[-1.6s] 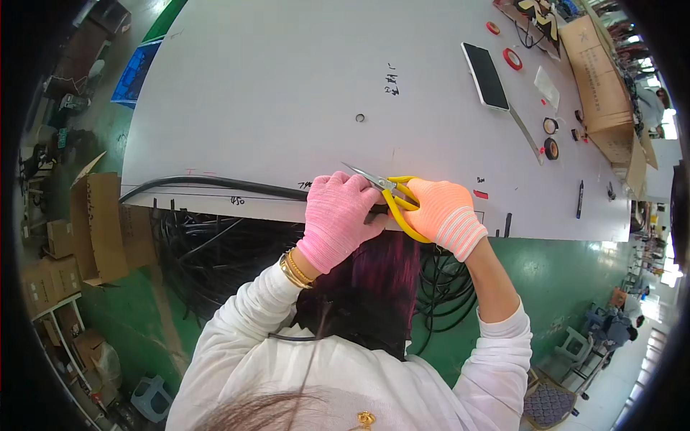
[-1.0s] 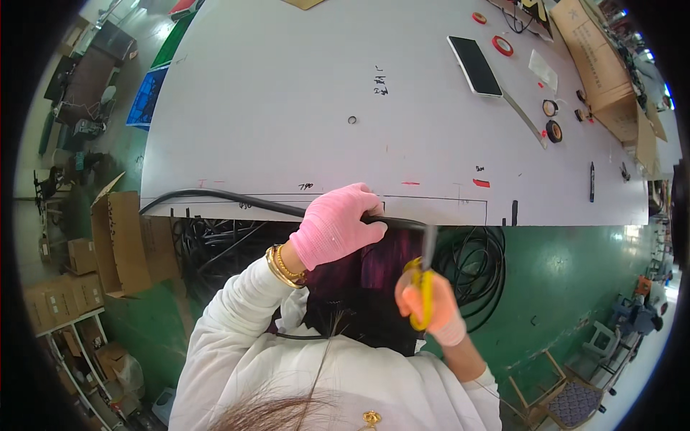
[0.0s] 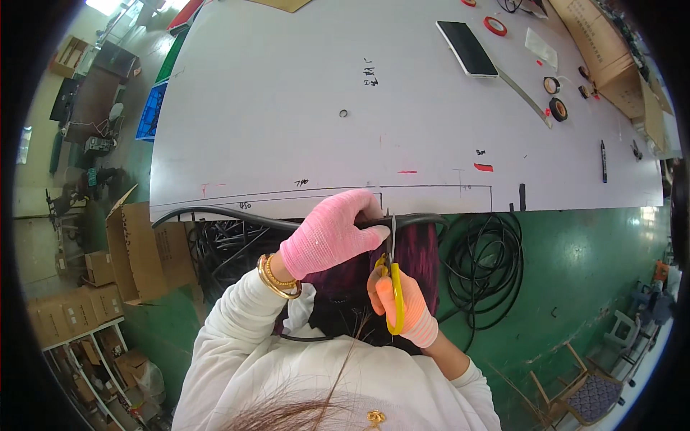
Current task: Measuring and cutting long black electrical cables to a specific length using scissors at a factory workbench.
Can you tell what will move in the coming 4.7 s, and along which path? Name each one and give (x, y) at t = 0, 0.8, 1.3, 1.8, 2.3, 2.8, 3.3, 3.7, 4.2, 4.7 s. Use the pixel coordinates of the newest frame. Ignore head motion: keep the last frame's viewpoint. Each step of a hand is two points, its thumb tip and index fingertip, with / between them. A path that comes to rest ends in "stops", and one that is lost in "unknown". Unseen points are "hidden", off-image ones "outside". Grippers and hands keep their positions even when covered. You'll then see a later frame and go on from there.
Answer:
yellow-handled scissors: (394, 275) (433, 243) (412, 253) (449, 208) (394, 202) (379, 197) (393, 193) (409, 206) (415, 187) (406, 182)
long black cable: (482, 264) (400, 237) (361, 223) (249, 184) (247, 182) (242, 186) (248, 186) (258, 213) (276, 204) (282, 204)
cut black cable piece: (259, 220) (203, 237) hidden hidden hidden hidden hidden hidden hidden hidden
left hand: (377, 233)/(378, 215) (320, 266)/(355, 223) (358, 241)/(381, 222) (163, 198)/(149, 199) (196, 172)/(193, 187) (188, 180)/(188, 192) (186, 184)/(184, 195) (180, 193)/(173, 200) stops
right hand: (373, 283)/(371, 287) (411, 247)/(419, 230) (381, 247)/(397, 243) (438, 211)/(435, 194) (394, 199)/(394, 199) (383, 196)/(358, 189) (390, 200)/(375, 186) (394, 241)/(400, 226) (400, 202)/(422, 195) (402, 197)/(422, 186)

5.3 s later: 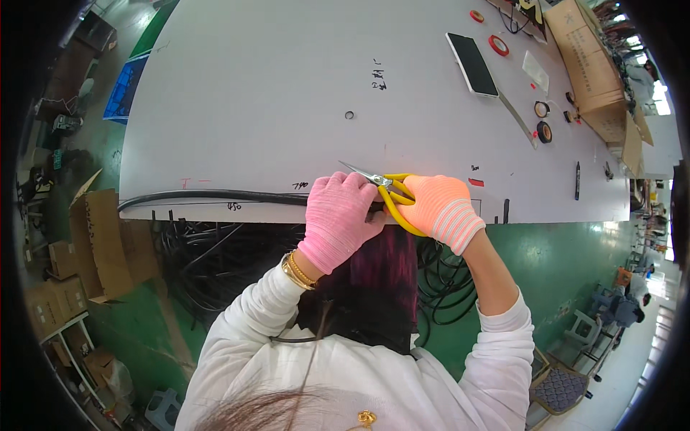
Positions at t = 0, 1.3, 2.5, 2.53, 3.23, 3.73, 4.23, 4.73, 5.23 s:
yellow-handled scissors: (388, 189) (391, 281) (471, 318) (466, 323) (416, 315) (451, 249) (423, 196) (370, 191) (366, 186)
long black cable: (264, 197) (428, 235) (474, 330) (469, 336) (371, 245) (275, 225) (271, 158) (227, 176) (224, 179)
left hand: (377, 215)/(368, 195) (388, 247)/(384, 241) (343, 303)/(360, 272) (360, 304)/(377, 277) (316, 186)/(345, 175) (161, 185)/(169, 167) (207, 158)/(204, 150) (171, 172)/(167, 184) (164, 175)/(161, 189)
right hand: (391, 199)/(410, 197) (373, 296)/(368, 293) (413, 315)/(429, 312) (407, 322)/(424, 314) (395, 307)/(402, 301) (429, 256)/(444, 249) (406, 206)/(414, 206) (357, 200)/(362, 196) (357, 198)/(359, 194)

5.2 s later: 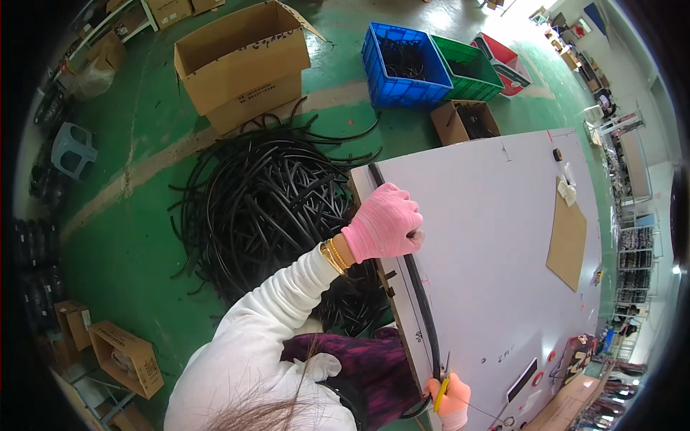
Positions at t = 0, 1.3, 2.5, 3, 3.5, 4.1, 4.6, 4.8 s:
yellow-handled scissors: (443, 386) (442, 416) (438, 388) (438, 396) (371, 425) (372, 421) outside outside
long black cable: (420, 293) (417, 339) (416, 330) (425, 336) (426, 421) (422, 430) outside (403, 430)
cut black cable piece: hidden hidden hidden hidden hidden (422, 377) (431, 388) (433, 398)
left hand: (414, 232)/(400, 230) (390, 203)/(383, 201) (420, 392)/(433, 386) (422, 392)/(431, 384) (419, 413)/(421, 407) (413, 419)/(420, 416) outside/(419, 429) outside/(416, 429)
right hand: (432, 383)/(434, 383) (427, 415)/(427, 417) (435, 396)/(434, 401) (438, 401)/(439, 400) (359, 425)/(361, 416) (368, 416)/(360, 413) (367, 427)/(368, 430) (384, 430)/outside

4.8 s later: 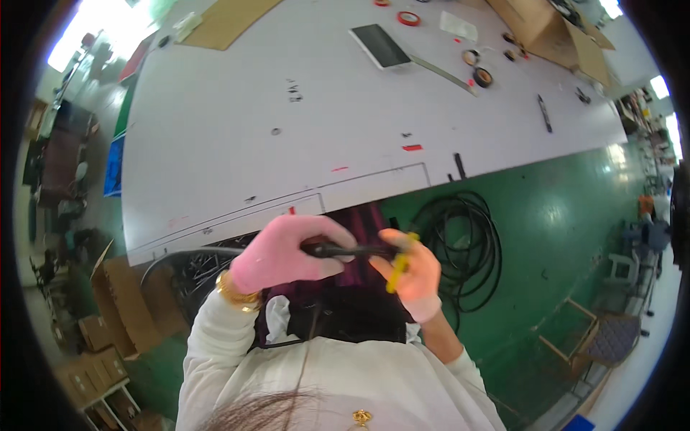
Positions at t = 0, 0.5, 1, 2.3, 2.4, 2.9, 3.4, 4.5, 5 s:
yellow-handled scissors: (401, 262) (325, 265) (444, 218) (435, 191) (423, 187) (397, 169) (379, 146) (328, 143) (349, 183)
long black cable: (361, 251) (249, 228) (315, 230) (254, 205) (241, 211) (229, 202) (216, 197) (201, 202) (226, 225)
left hand: (324, 268)/(334, 245) (341, 274)/(343, 244) (268, 254)/(268, 261) (167, 214)/(154, 201) (159, 211)/(146, 207) (168, 206)/(165, 217) (159, 213)/(160, 228) (152, 225)/(148, 241) (150, 231)/(145, 246)
right hand: (378, 265)/(389, 256) (322, 279)/(336, 256) (417, 224)/(421, 210) (427, 198)/(433, 179) (420, 194)/(422, 177) (383, 171)/(400, 169) (360, 158)/(365, 153) (314, 160)/(322, 166) (338, 201)/(358, 198)

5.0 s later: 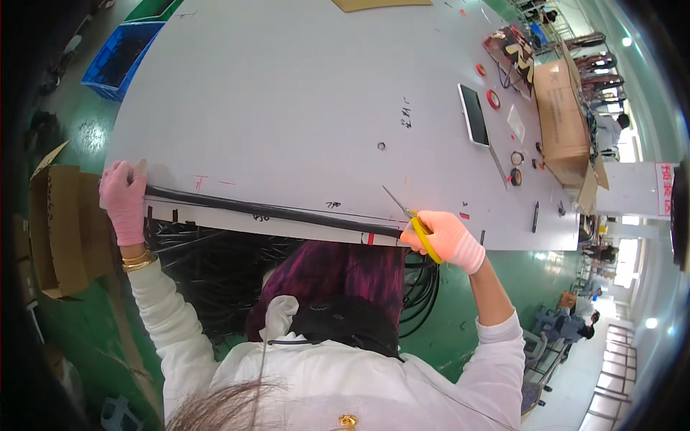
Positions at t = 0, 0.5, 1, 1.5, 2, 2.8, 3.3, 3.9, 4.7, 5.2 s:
yellow-handled scissors: (416, 224) (405, 216) (403, 210) (395, 209) (397, 208) (377, 283) (385, 287) (418, 267) (406, 269) (562, 351)
long black cable: (275, 212) (282, 212) (286, 213) (280, 211) (280, 210) (421, 246) (425, 249) (414, 261) (406, 257) (529, 307)
left hand: (141, 165)/(127, 183) (136, 164)/(123, 183) (132, 165)/(121, 182) (381, 239)/(380, 219) (378, 229)/(376, 213) (391, 247)/(383, 238) (392, 251)/(398, 237) (387, 271)/(412, 259) (424, 218)/(423, 229) (158, 8)/outside
right hand: (403, 236)/(415, 239) (400, 226)/(417, 229) (399, 227)/(419, 223) (398, 219)/(410, 219) (402, 214)/(410, 210) (358, 295)/(359, 286) (371, 292)/(365, 294) (405, 266)/(417, 268) (400, 282)/(409, 265) (560, 344)/(557, 347)

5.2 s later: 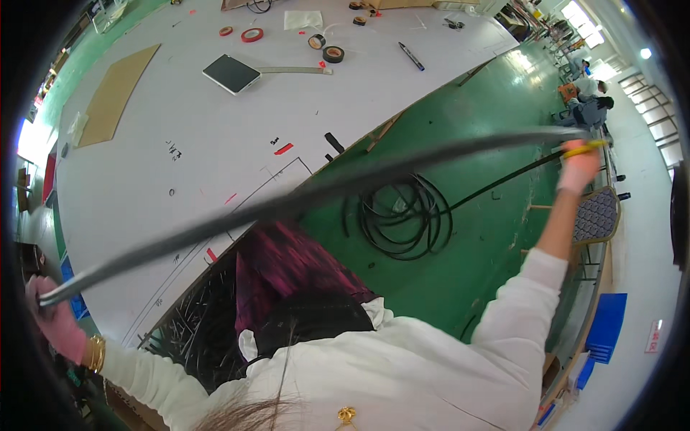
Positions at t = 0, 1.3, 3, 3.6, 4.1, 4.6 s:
yellow-handled scissors: (584, 148) (228, 211) (173, 267) (200, 227) (251, 202) (246, 207)
long black cable: (323, 192) (181, 257) (150, 309) (159, 306) (179, 290) (183, 289)
left hand: (49, 275)/(41, 272) (120, 298)/(109, 303) (123, 313)/(130, 325) (124, 323)/(126, 331) (121, 329)/(123, 343) (122, 331)/(123, 345)
right hand: (574, 142)/(574, 148) (230, 233)/(217, 222) (187, 286)/(176, 277) (214, 252)/(217, 251) (251, 222)/(266, 203) (249, 222)/(259, 197)

